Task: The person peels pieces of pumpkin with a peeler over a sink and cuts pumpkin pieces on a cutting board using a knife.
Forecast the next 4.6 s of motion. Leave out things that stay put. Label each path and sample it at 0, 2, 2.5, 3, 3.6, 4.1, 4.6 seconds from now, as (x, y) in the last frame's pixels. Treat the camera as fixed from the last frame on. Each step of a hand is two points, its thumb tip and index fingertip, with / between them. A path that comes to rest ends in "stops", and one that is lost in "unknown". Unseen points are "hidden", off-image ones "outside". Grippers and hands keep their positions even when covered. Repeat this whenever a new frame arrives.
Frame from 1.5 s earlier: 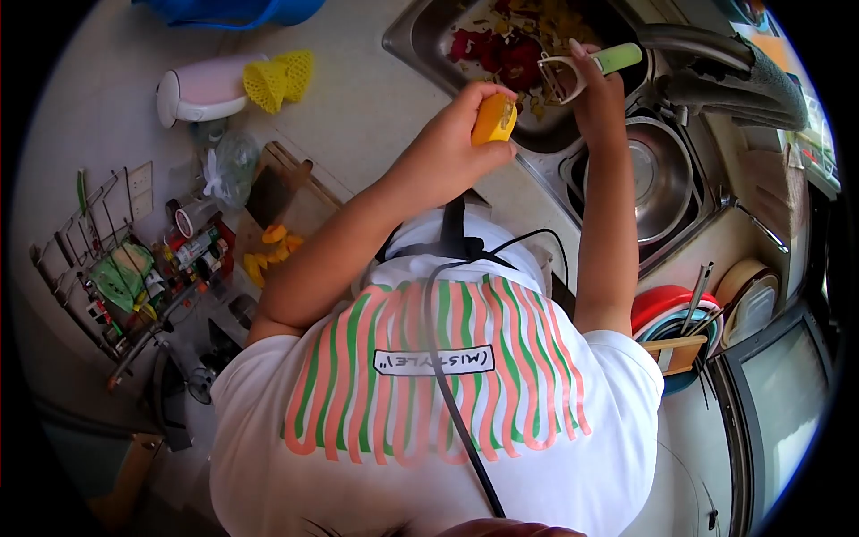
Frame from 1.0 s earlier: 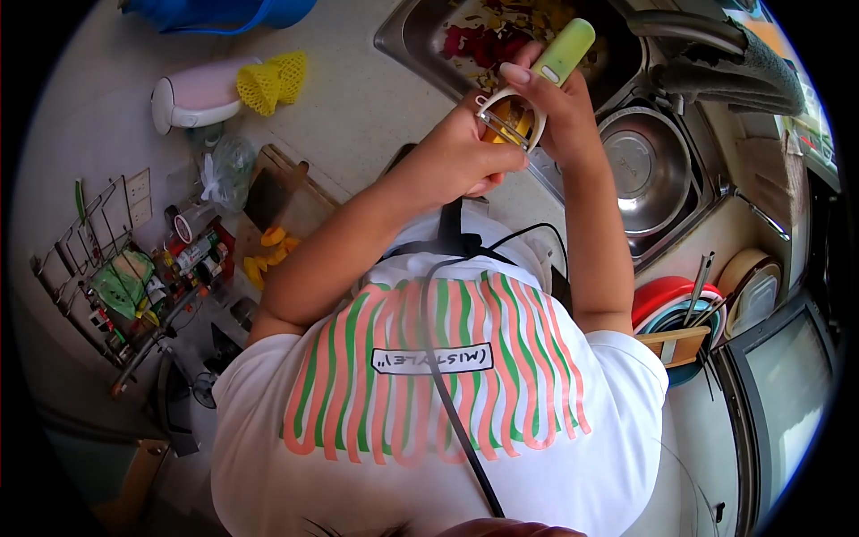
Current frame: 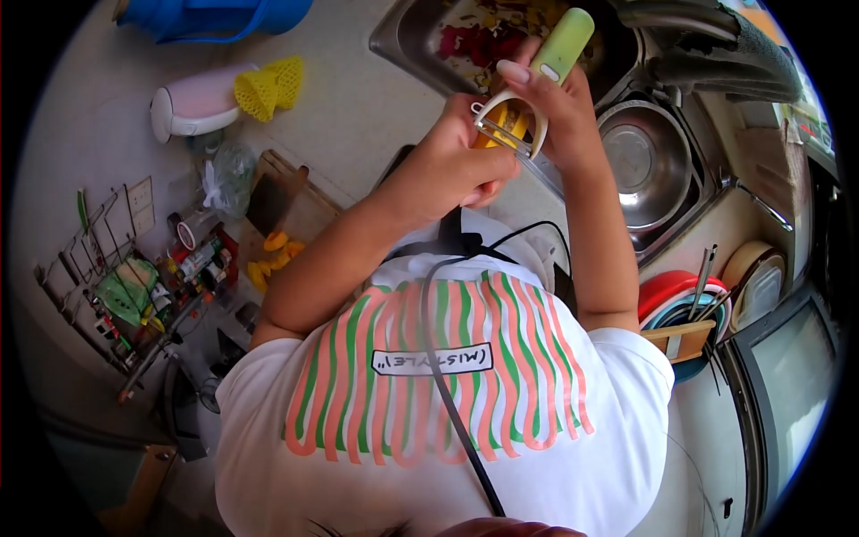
green-handled peeler: (540, 78) (562, 238) (564, 238) (567, 238) (633, 180) (645, 112) (640, 104)
small pumpkin piece: (503, 126) hidden hidden (461, 233) (497, 158) (580, 29) (575, 40)
left hand: (513, 163)/(505, 124) (451, 232)/(450, 227) (444, 171)/(435, 169) (462, 233)/(461, 223) (466, 115)/(513, 135) outside/(600, 10) (590, 28)/(592, 26)
right hand: (513, 73)/(513, 78) (563, 229)/(570, 212) (563, 229)/(567, 215) (567, 237)/(573, 219) (628, 184)/(642, 163) (646, 118)/(642, 93) (650, 106)/(648, 80)

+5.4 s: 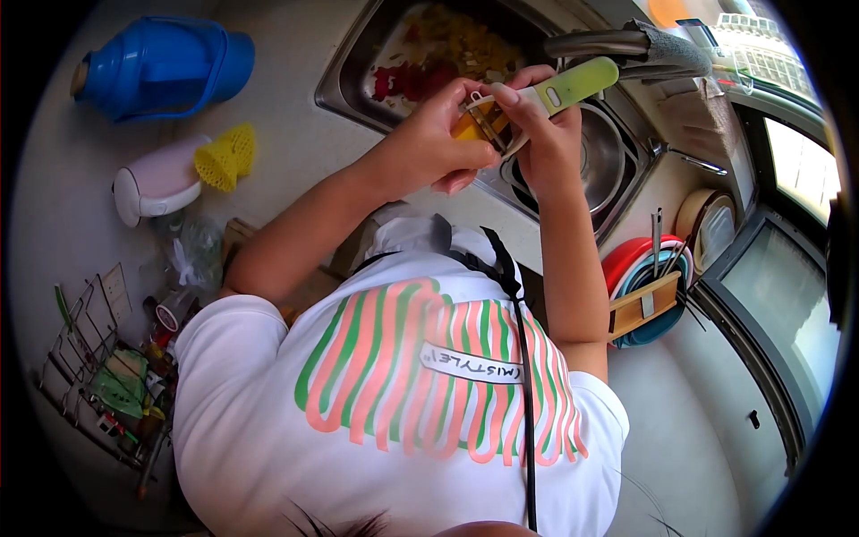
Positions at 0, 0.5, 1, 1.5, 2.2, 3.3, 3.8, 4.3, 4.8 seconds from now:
green-handled peeler: (540, 101) (490, 93) (472, 86) (469, 70) (483, 51) (493, 64) (483, 62) (467, 46) (457, 45)
small pumpkin piece: (478, 126) (452, 136) (444, 138) (436, 129) (433, 122) (447, 132) (437, 134) (421, 115) (414, 94)
left hand: (496, 156)/(496, 111) (448, 170)/(463, 116) (428, 173)/(449, 125) (414, 162)/(447, 104) (430, 153)/(434, 106) (445, 158)/(467, 98) (435, 155)/(461, 96) (422, 137)/(427, 105) (413, 121)/(421, 87)
right hand: (508, 94)/(514, 88) (453, 97)/(460, 89) (452, 82)/(448, 77) (457, 64)/(445, 62) (462, 51)/(456, 50) (476, 60)/(463, 59) (481, 54)/(455, 53) (471, 31)/(451, 44) (459, 22)/(444, 44)

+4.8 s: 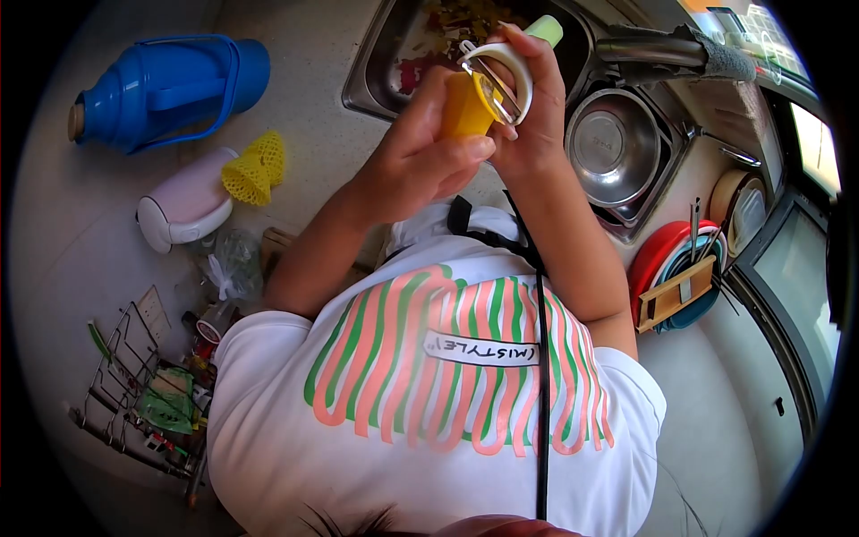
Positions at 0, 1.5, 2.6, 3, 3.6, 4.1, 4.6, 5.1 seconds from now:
green-handled peeler: (518, 56) (593, 139) (427, 256) (353, 315) (320, 336) (323, 314) (310, 360) (352, 396)
small pumpkin piece: (468, 106) (387, 109) (315, 353) (315, 353) (315, 353) (315, 353) hidden hidden
pumpkin wedge with mottled skin: hidden hidden (326, 352) (330, 369) (319, 368) (314, 355) (304, 396) (347, 378)
left hand: (483, 148)/(486, 108) (389, 138)/(375, 124) (331, 354)/(317, 355) (333, 364)/(322, 368) (313, 368)/(314, 363) (315, 353)/(306, 352) (309, 397)/(296, 391) (360, 381)/(341, 372)
right hand: (517, 29)/(504, 56) (588, 129)/(569, 118) (418, 248)/(405, 247) (344, 312)/(336, 309) (317, 342)/(314, 331) (328, 323)/(324, 314) (302, 359)/(301, 356) (341, 397)/(337, 386)

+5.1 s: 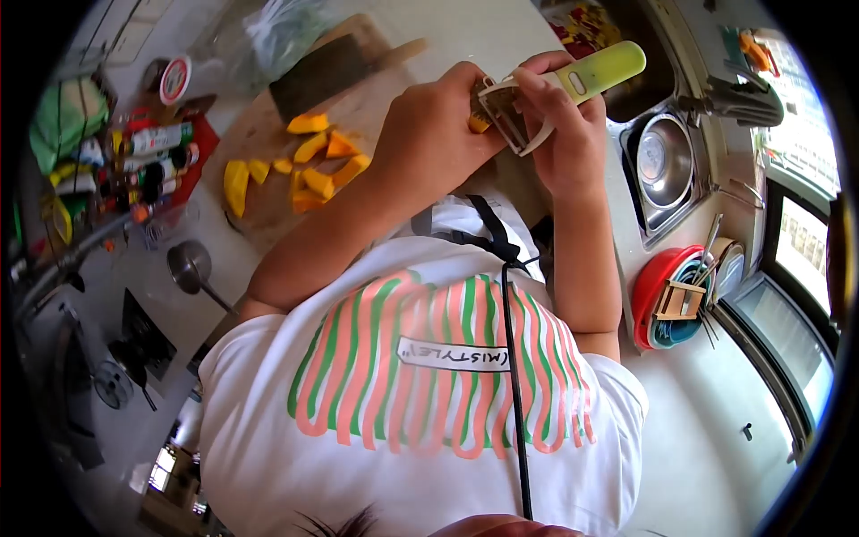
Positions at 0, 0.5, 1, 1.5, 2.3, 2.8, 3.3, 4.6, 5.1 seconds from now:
green-handled peeler: (558, 89) (724, 97) (728, 81) (712, 77) (726, 67) (707, 60) (717, 75) (748, 119) (735, 95)
pumpkin wedge with mottled skin: (479, 114) (683, 93) (693, 62) (701, 54) (695, 47) (682, 46) (700, 35) (705, 62) (702, 87)
left hand: (504, 126)/(484, 95) (691, 108)/(685, 81) (697, 74)/(693, 54) (706, 64)/(701, 50) (696, 57)/(702, 38) (683, 54)/(686, 42) (711, 61)/(699, 36) (714, 81)/(705, 63) (714, 109)/(703, 94)
right hand: (535, 82)/(527, 71) (720, 87)/(711, 71) (723, 67)/(716, 63) (706, 64)/(700, 61) (721, 52)/(716, 49) (704, 49)/(698, 47) (711, 59)/(704, 58) (745, 103)/(738, 90) (732, 82)/(725, 81)

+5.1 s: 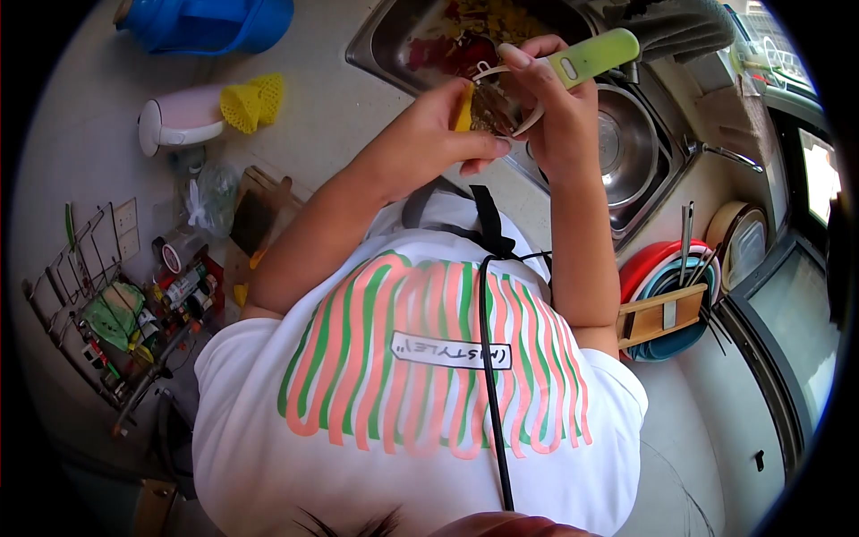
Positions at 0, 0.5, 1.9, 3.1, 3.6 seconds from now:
green-handled peeler: (554, 74) (531, 83) (487, 60) (515, 36) (502, 30)
pumpkin wedge with mottled skin: (481, 111) (472, 129) (452, 124) (437, 99) (438, 103)
left hand: (503, 143)/(502, 111) (494, 163)/(497, 109) (471, 150)/(467, 139) (454, 123)/(452, 104) (462, 128)/(459, 109)
right hand: (526, 60)/(526, 58) (498, 73)/(497, 74) (462, 61)/(454, 59) (497, 30)/(491, 30) (490, 30)/(484, 36)

